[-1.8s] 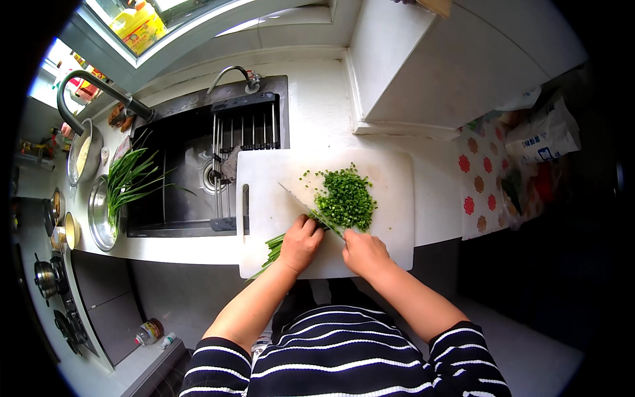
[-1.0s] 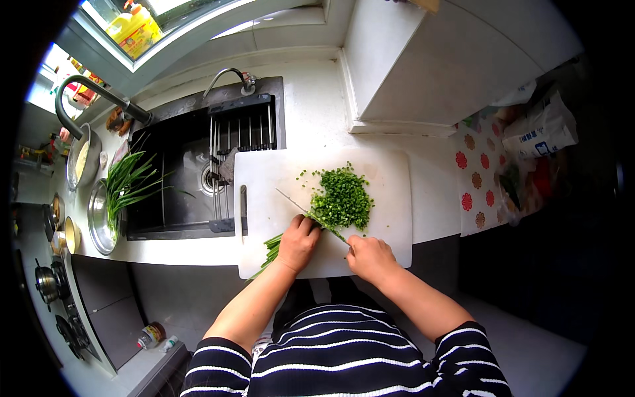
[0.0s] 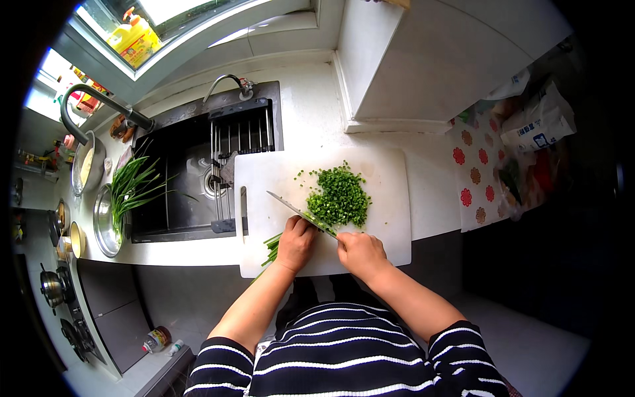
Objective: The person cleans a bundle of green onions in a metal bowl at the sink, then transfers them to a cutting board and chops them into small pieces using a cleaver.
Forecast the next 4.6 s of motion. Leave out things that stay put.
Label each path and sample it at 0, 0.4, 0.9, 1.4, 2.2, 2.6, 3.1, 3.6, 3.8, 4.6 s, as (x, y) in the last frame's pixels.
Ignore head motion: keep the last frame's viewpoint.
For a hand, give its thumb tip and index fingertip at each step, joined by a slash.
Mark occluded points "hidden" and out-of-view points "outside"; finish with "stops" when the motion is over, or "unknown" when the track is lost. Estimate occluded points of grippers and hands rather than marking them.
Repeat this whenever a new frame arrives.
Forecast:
steel cleaver: (301, 213) (302, 216) (302, 197) (311, 219) (296, 202) (302, 216) (291, 209) (299, 198) (298, 202) (292, 217)
left hand: (312, 234)/(317, 227) (312, 234)/(316, 227) (314, 232)/(314, 227) (314, 232)/(314, 226) (313, 233)/(314, 229) (315, 231)/(315, 227) (314, 232)/(317, 229) (319, 240)/(307, 222) (316, 241)/(304, 223) (309, 235)/(309, 230)
right hand: (342, 243)/(340, 241) (346, 247)/(344, 246) (336, 229)/(331, 226) (353, 249)/(348, 245) (332, 233)/(328, 228) (346, 247)/(341, 242) (333, 239)/(330, 236) (331, 227)/(329, 226) (333, 229)/(331, 228) (336, 245)/(334, 242)

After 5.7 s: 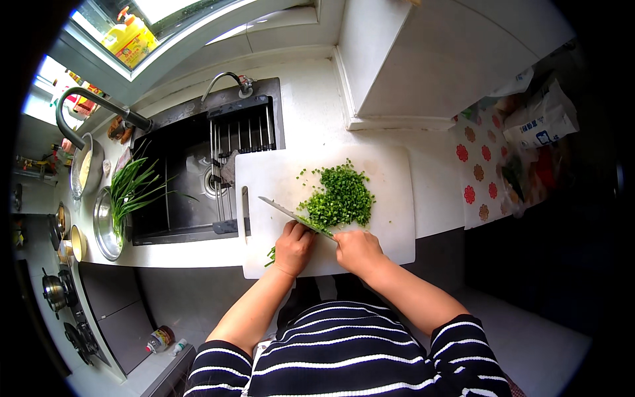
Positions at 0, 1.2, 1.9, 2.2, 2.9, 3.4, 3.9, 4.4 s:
steel cleaver: (296, 217) (296, 221) (284, 212) (301, 203) (297, 221) (295, 226) (297, 221) (297, 210)
bundle of green onion stalks: (291, 242) (290, 244) (288, 245) (297, 239) (294, 241) (292, 243) (294, 242) (305, 236)
right hand: (341, 244)/(336, 240) (343, 248)/(340, 246) (330, 238)/(329, 237) (340, 232)/(337, 232) (341, 246)/(340, 246) (344, 252)/(341, 251) (344, 250)/(343, 249) (337, 236)/(335, 236)

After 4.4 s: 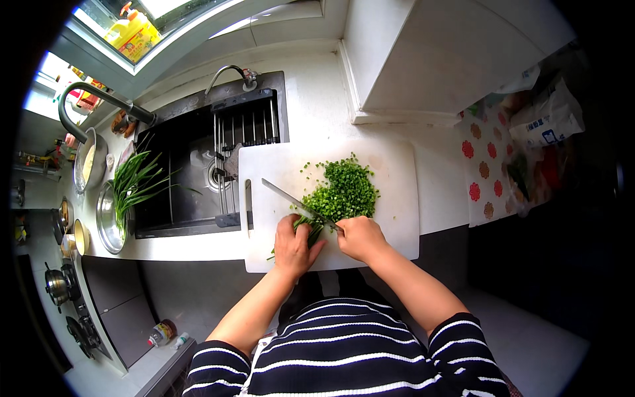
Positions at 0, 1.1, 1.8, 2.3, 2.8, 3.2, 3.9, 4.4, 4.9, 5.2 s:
steel cleaver: (300, 204) (306, 221) (299, 214) (293, 213) (301, 206) (302, 213) (304, 214) (296, 219) (303, 225) (291, 216)
right hand: (340, 231)/(337, 231) (354, 251)/(352, 250) (347, 242)/(344, 240) (339, 241)/(339, 241) (343, 234)/(341, 233) (346, 240)/(343, 239) (346, 243)/(343, 240) (344, 247)/(342, 245) (350, 255)/(349, 253) (337, 246)/(336, 245)

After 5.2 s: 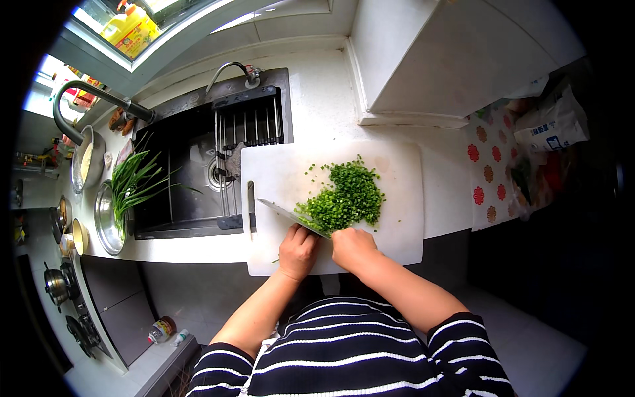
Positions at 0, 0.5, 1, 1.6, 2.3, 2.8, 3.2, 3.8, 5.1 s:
steel cleaver: (295, 218) (294, 219) (301, 223) (302, 206) (295, 219) (302, 228) (295, 217) (297, 224) (301, 227)
right hand: (342, 248)/(340, 248) (341, 246)/(339, 246) (350, 253)/(349, 251) (339, 236)/(338, 237) (339, 246)/(337, 246) (349, 260)/(348, 256) (341, 247)/(341, 245) (343, 253)/(343, 251) (348, 256)/(347, 254)

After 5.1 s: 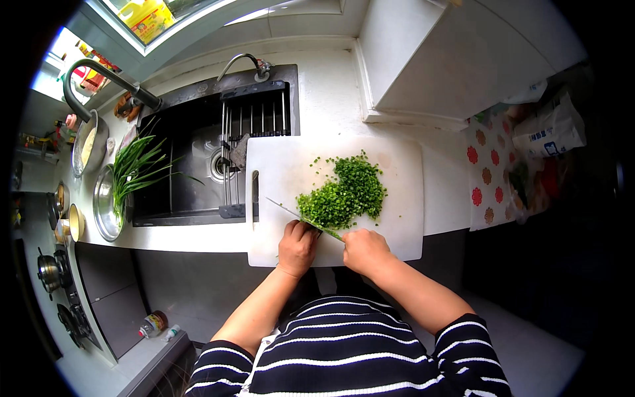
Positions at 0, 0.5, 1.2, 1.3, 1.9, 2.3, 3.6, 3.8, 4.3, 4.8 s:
steel cleaver: (304, 218) (290, 209) (301, 220) (300, 220) (295, 206) (298, 220) (301, 211) (306, 210) (299, 208) (302, 204)
right hand: (350, 249)/(348, 247) (336, 240)/(336, 237) (348, 250)/(346, 247) (346, 250)/(344, 247) (335, 236)/(335, 236) (342, 247)/(341, 247) (347, 241)/(346, 239) (349, 243)/(348, 242) (341, 239)/(341, 238) (338, 238)/(339, 236)

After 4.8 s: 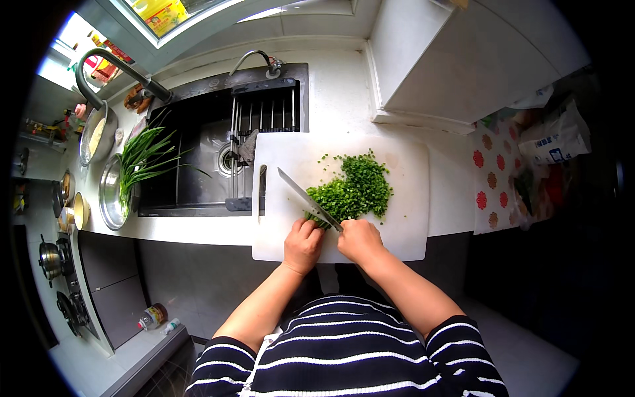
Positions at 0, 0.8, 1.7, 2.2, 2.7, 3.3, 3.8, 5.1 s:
steel cleaver: (309, 199) (302, 211) (292, 206) (308, 217) (297, 211) (307, 215) (302, 215) (296, 213)
right hand: (343, 235)/(344, 234) (347, 241)/(346, 240) (336, 233)/(336, 233) (355, 247)/(353, 246) (341, 240)/(342, 238) (354, 247)/(352, 244) (349, 246)/(349, 244) (340, 242)/(340, 241)

